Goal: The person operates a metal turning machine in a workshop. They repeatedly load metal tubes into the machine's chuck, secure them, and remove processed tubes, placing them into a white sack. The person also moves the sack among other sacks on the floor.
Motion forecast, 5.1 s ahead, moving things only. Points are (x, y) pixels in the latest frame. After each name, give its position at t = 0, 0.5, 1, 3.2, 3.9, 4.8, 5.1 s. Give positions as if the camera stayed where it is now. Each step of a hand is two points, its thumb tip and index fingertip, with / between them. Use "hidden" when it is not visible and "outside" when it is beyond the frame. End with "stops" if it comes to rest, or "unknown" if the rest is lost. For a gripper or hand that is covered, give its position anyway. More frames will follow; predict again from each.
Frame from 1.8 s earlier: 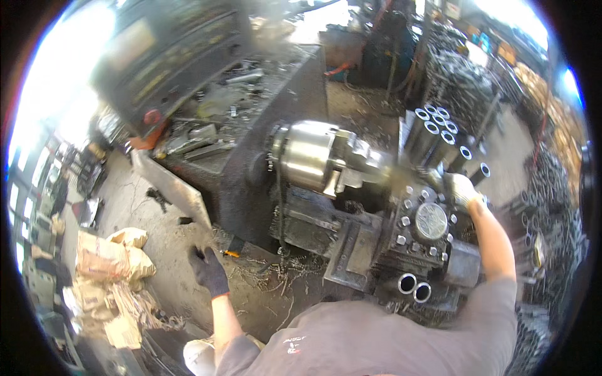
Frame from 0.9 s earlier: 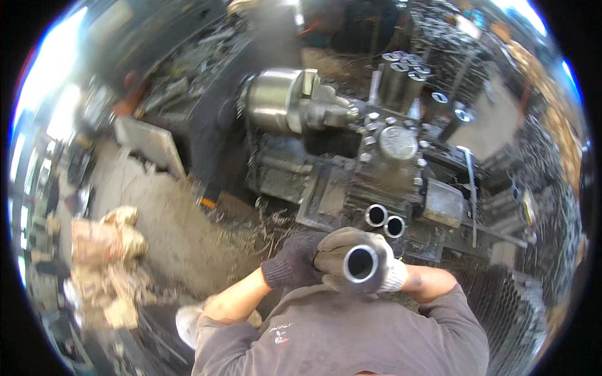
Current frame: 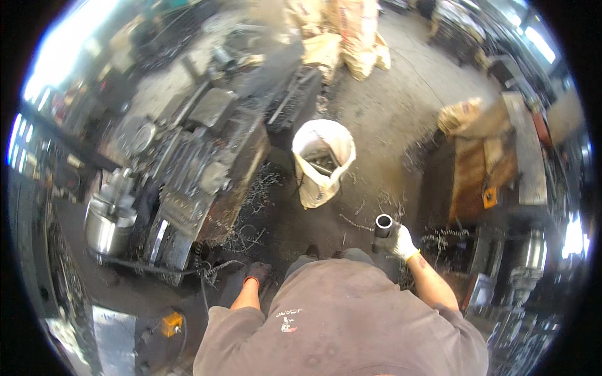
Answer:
short steel tube: (383, 231) (237, 167) (198, 164) (198, 164) (198, 164) (153, 164) (131, 147)
short steel tube: hidden (123, 173) (123, 173) (135, 180) (144, 119) hidden hidden
left hand: (270, 268)/(267, 267) (245, 309)/(239, 312) (195, 342)/(197, 347) (156, 237)/(139, 233) (134, 175)/(124, 165) (197, 248)/(190, 247) (199, 319)/(198, 311)
right hand: (374, 241)/(381, 228) (234, 184)/(229, 168) (187, 135)/(179, 135) (141, 173)/(144, 169) (165, 115)/(163, 112) (160, 148)/(146, 145) (144, 127)/(143, 126)

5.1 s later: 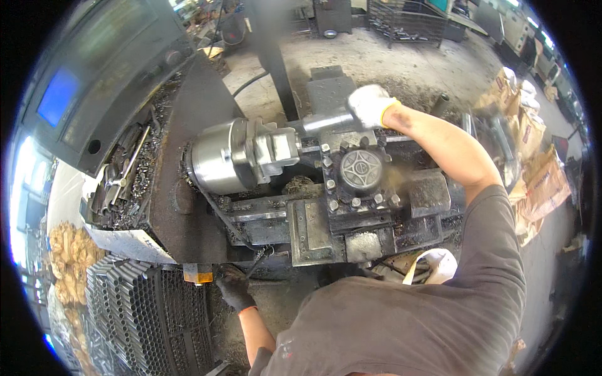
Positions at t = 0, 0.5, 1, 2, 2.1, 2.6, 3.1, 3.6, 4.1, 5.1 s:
short steel tube: (328, 121) (305, 144) (301, 143) (301, 143) hidden hidden hidden hidden hidden hidden
steel plug gauge: hidden hidden hidden (458, 123) (449, 119) outside outside hidden hidden hidden
left hand: (220, 277)/(225, 269) (197, 285)/(202, 279) (196, 285)/(191, 286) (274, 264)/(264, 256) (295, 306)/(290, 306) outside (388, 334)/(390, 333) outside outside unknown
right hand: (359, 123)/(358, 118) (310, 146)/(307, 140) (395, 122)/(391, 97) (452, 137)/(450, 133) (421, 135)/(418, 127) outside/(244, 372) outside outside unknown

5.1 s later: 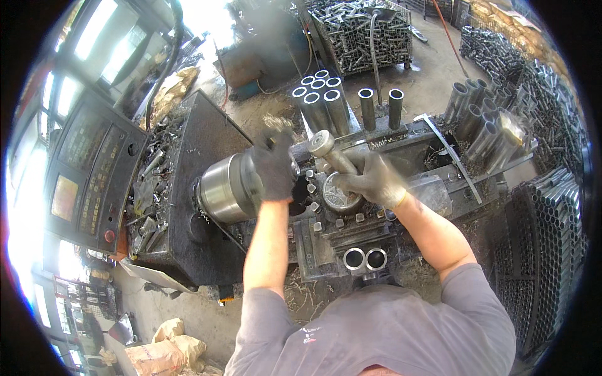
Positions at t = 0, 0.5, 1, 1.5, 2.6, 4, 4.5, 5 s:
short steel tube: (292, 171) (292, 171) hidden hidden hidden (326, 162) (351, 150) (337, 156)
steel plug gauge: (334, 157) (335, 158) (333, 152) (334, 129) (325, 166) hidden hidden hidden
left hand: (286, 133)/(281, 136) (279, 122)/(274, 112) (304, 164)/(305, 151) (297, 172)/(297, 156) (303, 170)/(300, 159) (303, 176)/(296, 157) (300, 173)/(293, 157) (368, 270)/(359, 246)
right hand: (333, 179)/(333, 174) (334, 183)/(330, 174) (335, 178)/(331, 171) (343, 136)/(341, 130) (334, 174)/(332, 169) (351, 164)/(348, 167) (376, 150)/(374, 146) (345, 114)/(342, 104)

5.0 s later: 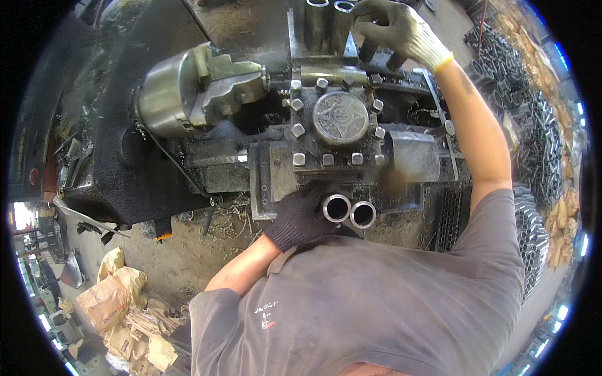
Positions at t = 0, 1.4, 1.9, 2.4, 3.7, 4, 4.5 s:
short steel tube: (333, 74) hidden hidden (307, 51) (271, 266) (264, 316) outside
short steel tube: (334, 209) (301, 78) (258, 76) (267, 77) (267, 77) hidden hidden
steel plug gauge: hidden hidden hidden hidden (449, 121) (370, 196) (211, 309)
left hand: (339, 220)/(331, 189) (205, 208)/(207, 204) (155, 246)/(167, 248) (152, 246)/(153, 247) (284, 274)/(276, 263) (279, 313)/(276, 315) (283, 371)/(280, 371)
right hand: (364, 30)/(361, 19) (329, 92)/(332, 78) (269, 86)/(255, 62) (321, 74)/(327, 70) (437, 115)/(443, 105) (452, 94)/(451, 89) (228, 313)/(224, 307)

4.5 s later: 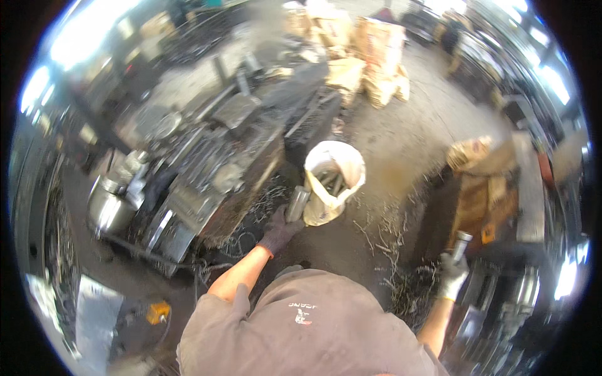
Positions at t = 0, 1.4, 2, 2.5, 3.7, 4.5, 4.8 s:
short steel tube: (297, 205) (214, 163) stops
steel plug gauge: (459, 250) (167, 63) (148, 140) (147, 142) (235, 87) (244, 86) (244, 86)
left hand: (301, 224)/(289, 209) (180, 217)/(168, 213) (115, 175)/(99, 175) (115, 163)/(111, 173) (150, 222)/(149, 221) (182, 330)/(182, 325) (161, 209)/(148, 203)
right hand: (445, 257)/(448, 256) (187, 89)/(178, 83) (167, 152)/(161, 155) (164, 156)/(157, 159) (256, 99)/(256, 98) (174, 60)/(177, 58) (153, 137)/(148, 138)

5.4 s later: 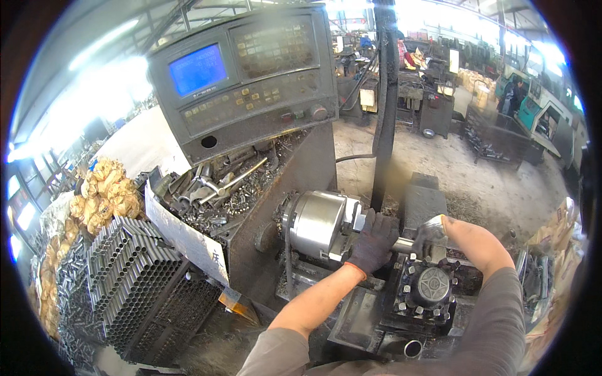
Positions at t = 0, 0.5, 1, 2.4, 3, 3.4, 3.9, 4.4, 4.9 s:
short steel tube: (404, 245) (451, 223) (477, 366) hidden hidden hidden hidden hidden hidden
short steel tube: (404, 348) (404, 348) (404, 348) (389, 234) (389, 242) hidden hidden hidden hidden
left hand: (390, 252)/(394, 227) (389, 249)/(396, 229) (389, 249)/(393, 230) (220, 306)/(228, 307) (293, 155)/(284, 121) (362, 197)/(344, 162) (409, 375)/(405, 366) (411, 367)/(408, 361) outside
right hand: (409, 248)/(406, 253) (451, 245)/(456, 233) (468, 366)/(474, 365) (386, 238)/(382, 219) (493, 344)/(497, 337) outside outside outside outside

